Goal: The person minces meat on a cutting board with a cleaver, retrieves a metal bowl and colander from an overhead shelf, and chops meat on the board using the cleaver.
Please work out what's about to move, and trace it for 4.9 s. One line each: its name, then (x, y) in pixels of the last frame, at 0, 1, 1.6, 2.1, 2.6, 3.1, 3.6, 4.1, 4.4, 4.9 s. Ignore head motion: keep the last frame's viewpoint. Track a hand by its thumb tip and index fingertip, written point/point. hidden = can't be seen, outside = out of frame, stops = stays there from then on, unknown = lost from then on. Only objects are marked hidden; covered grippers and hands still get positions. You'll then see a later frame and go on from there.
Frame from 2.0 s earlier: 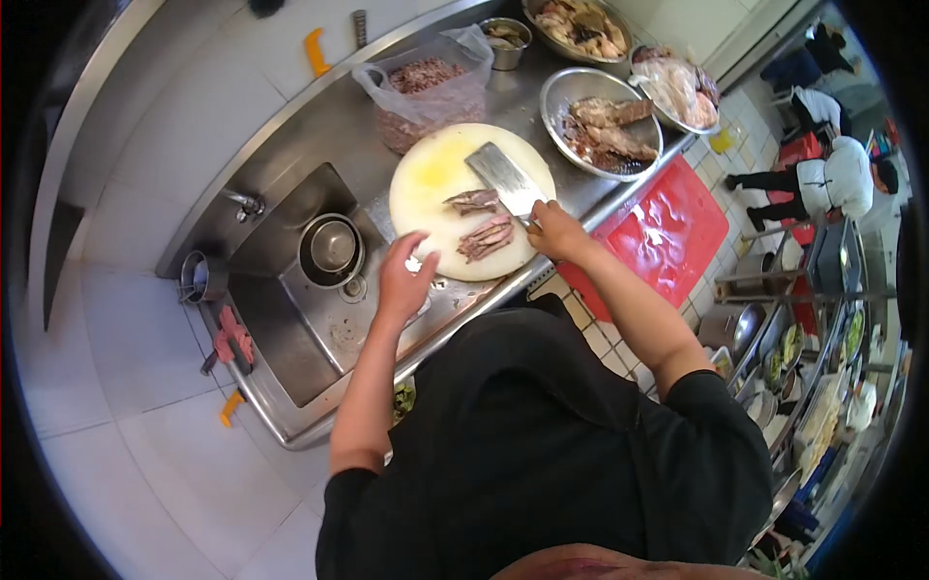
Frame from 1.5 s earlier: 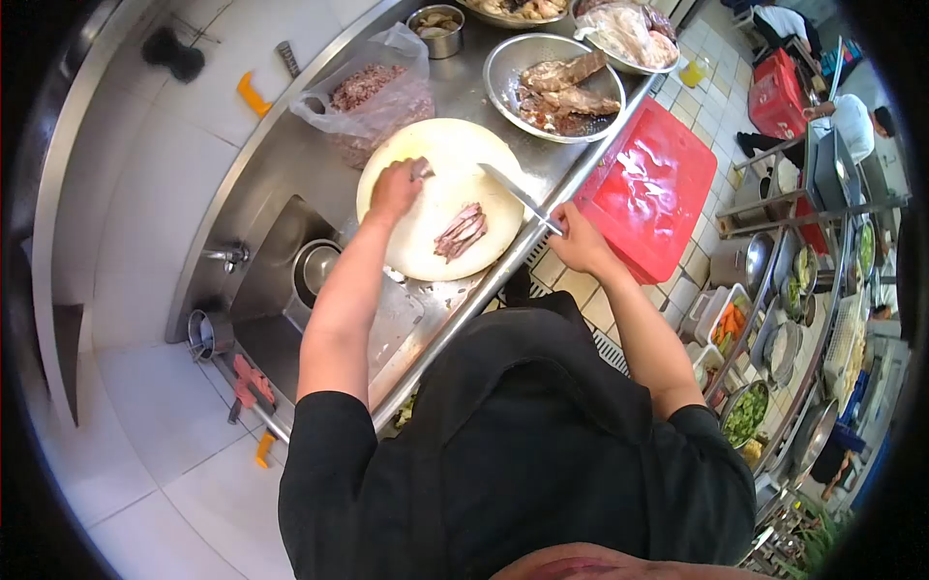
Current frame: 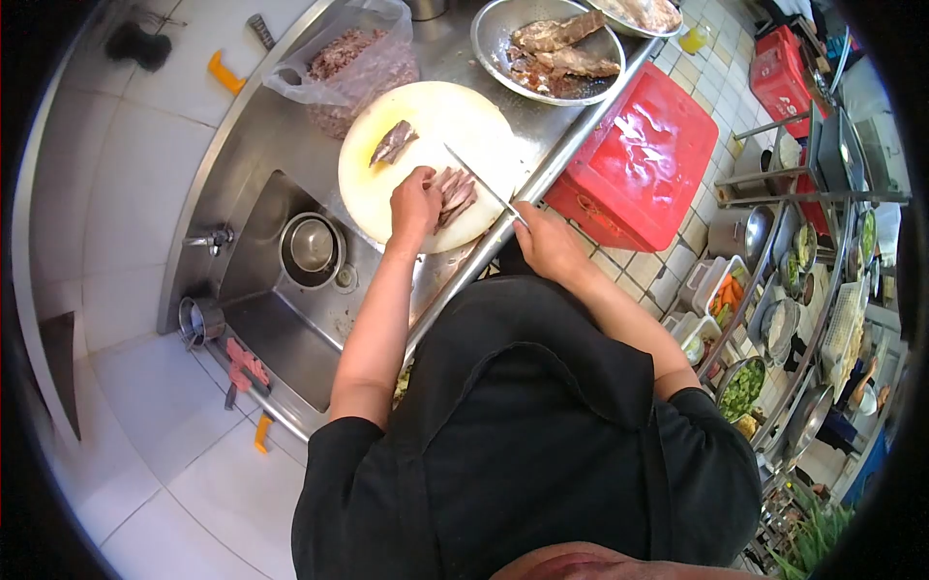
cleaver with wooden handle: (486, 186) (466, 180) (464, 179) (467, 192) (458, 174) (468, 182) (456, 180) (472, 182) (473, 191) (448, 174)
left hand: (440, 181)/(436, 178) (452, 189)/(450, 185) (455, 194)/(452, 186) (455, 194)/(451, 178) (456, 190)/(452, 179) (455, 187)/(451, 182) (454, 190)/(451, 182) (453, 191)/(449, 179) (450, 191)/(447, 182) (456, 200)/(448, 182)
right hand: (518, 221)/(518, 204) (515, 218)/(516, 205) (508, 210)/(510, 199) (520, 232)/(516, 218) (503, 202)/(501, 191) (514, 219)/(510, 205) (502, 218)/(499, 207) (517, 214)/(516, 203) (523, 234)/(519, 220) (488, 208)/(484, 198)

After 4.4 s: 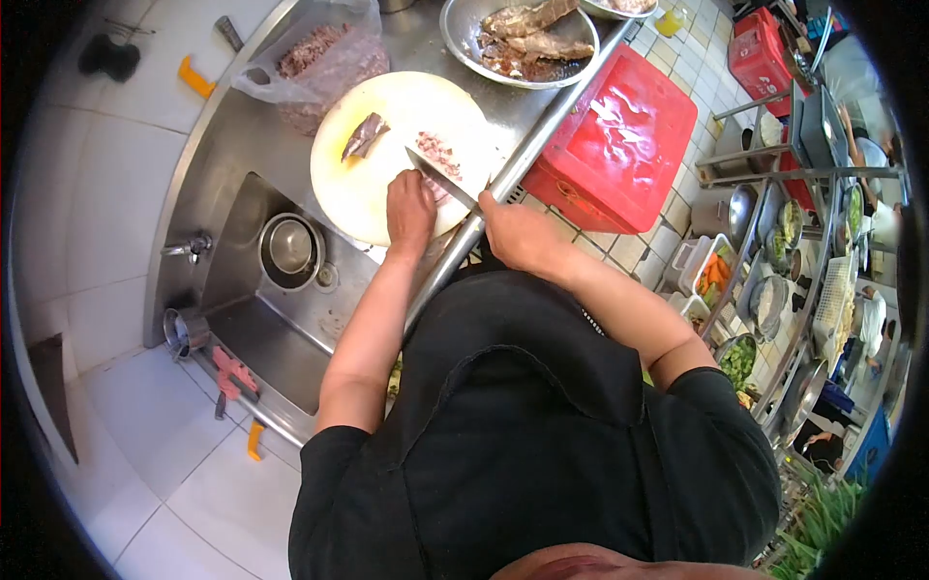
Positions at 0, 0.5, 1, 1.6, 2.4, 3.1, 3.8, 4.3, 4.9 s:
cleaver with wooden handle: (446, 180) (419, 164) (440, 174) (431, 181) (433, 185) (415, 176) (430, 192) (411, 181) (441, 191)
left hand: (424, 181)/(420, 173) (430, 190)/(421, 173) (427, 193)/(419, 179) (425, 189)/(419, 176) (422, 194)/(416, 179) (429, 201)/(417, 183) (421, 194)/(413, 182) (420, 194)/(411, 184) (426, 204)/(412, 188)
right hand: (500, 221)/(494, 207) (463, 197)/(458, 187) (495, 219)/(490, 203) (479, 218)/(475, 207) (487, 223)/(482, 209) (464, 209)/(461, 200) (484, 231)/(479, 216) (459, 208)/(458, 200) (485, 219)/(487, 209)

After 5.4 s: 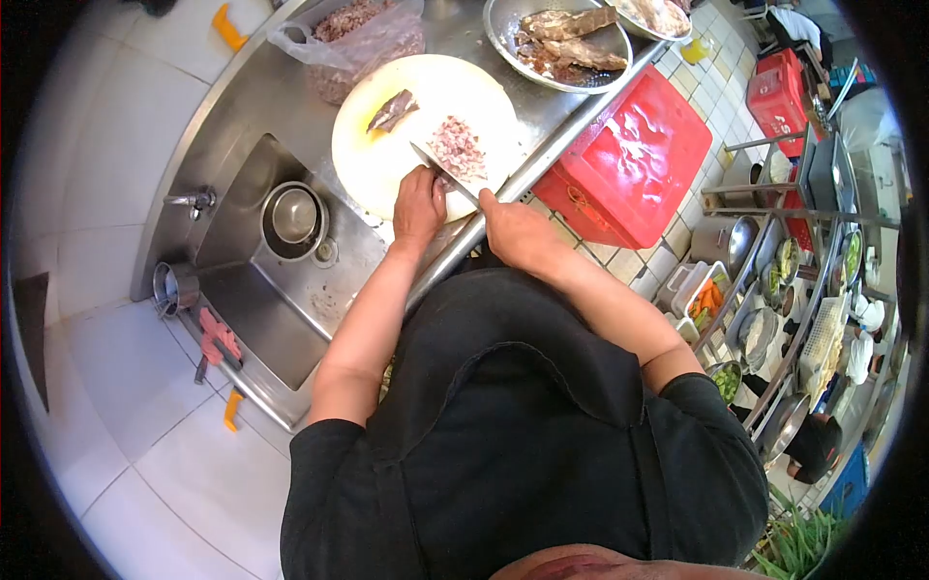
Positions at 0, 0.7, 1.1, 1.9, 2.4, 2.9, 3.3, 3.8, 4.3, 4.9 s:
cleaver with wooden handle: (449, 175) (464, 187) (453, 176) (463, 191) (451, 186) (452, 188) (450, 189) (440, 188) stops
left hand: (439, 180)/(434, 171) (445, 187)/(436, 174) (439, 188)/(430, 173) (441, 191)/(434, 178) (434, 191)/(428, 179) (435, 189)/(429, 179) (431, 194)/(426, 182) (431, 195)/(428, 186) (427, 193)/(421, 184) (423, 197)/(419, 190)
right hand: (498, 219)/(493, 203) (507, 219)/(505, 208) (501, 216)/(500, 206) (506, 220)/(504, 209) (502, 224)/(499, 213) (496, 216)/(494, 205) (497, 224)/(498, 214) (491, 222)/(487, 208) (496, 233)/(493, 221) (489, 229)/(487, 214)

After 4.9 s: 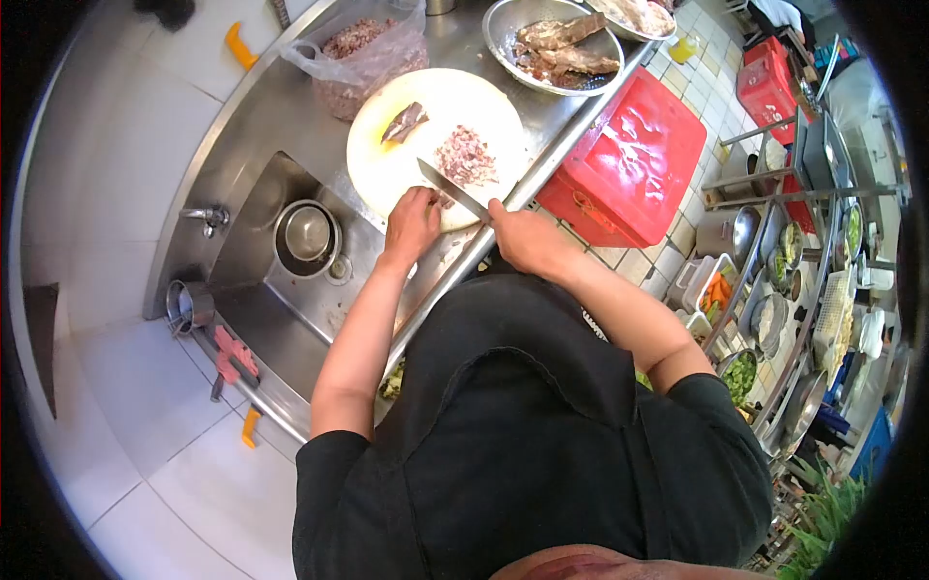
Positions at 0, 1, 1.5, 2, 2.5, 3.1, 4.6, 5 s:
cleaver with wooden handle: (456, 191) (443, 192) (439, 188) (434, 182) (435, 194) (437, 198) (504, 150) (510, 138)
left hand: (439, 201)/(435, 195) (436, 202)/(433, 195) (428, 206)/(429, 201) (427, 209)/(429, 203) (415, 193)/(416, 182) (424, 205)/(423, 200) (405, 164)/(405, 153) (428, 190)/(419, 179)
right hand: (505, 226)/(502, 213) (485, 225)/(485, 216) (477, 219)/(478, 207) (473, 209)/(474, 194) (474, 221)/(476, 208) (471, 225)/(478, 216) (527, 181)/(534, 172) (536, 170)/(539, 162)

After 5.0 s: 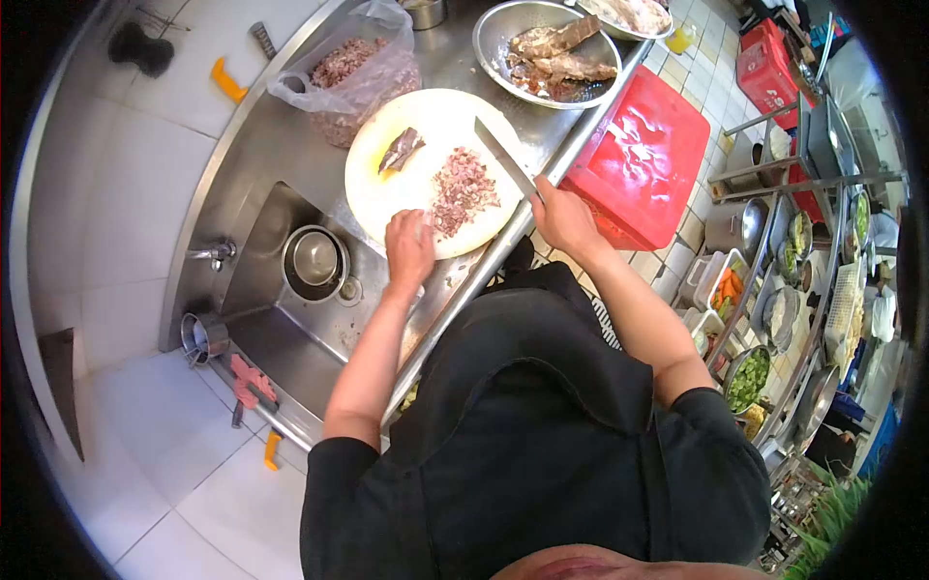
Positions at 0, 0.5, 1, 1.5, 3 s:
cleaver with wooden handle: (508, 162) (516, 172) (481, 206) (469, 143) (532, 235)
dark chunk of meat: (401, 149) (401, 149) (401, 149) (401, 149) (459, 181)
bunch of pink meat strips: (462, 191) (465, 195) (463, 188) (446, 123) hidden
left hand: (429, 218)/(419, 208) (478, 214)/(436, 150) (491, 189)/(460, 162) (462, 116)/(440, 105) (461, 189)/(456, 170)
right hand: (536, 195)/(539, 185) (542, 196)/(543, 187) (497, 228)/(500, 230) (477, 177)/(483, 181) (554, 262)/(554, 263)

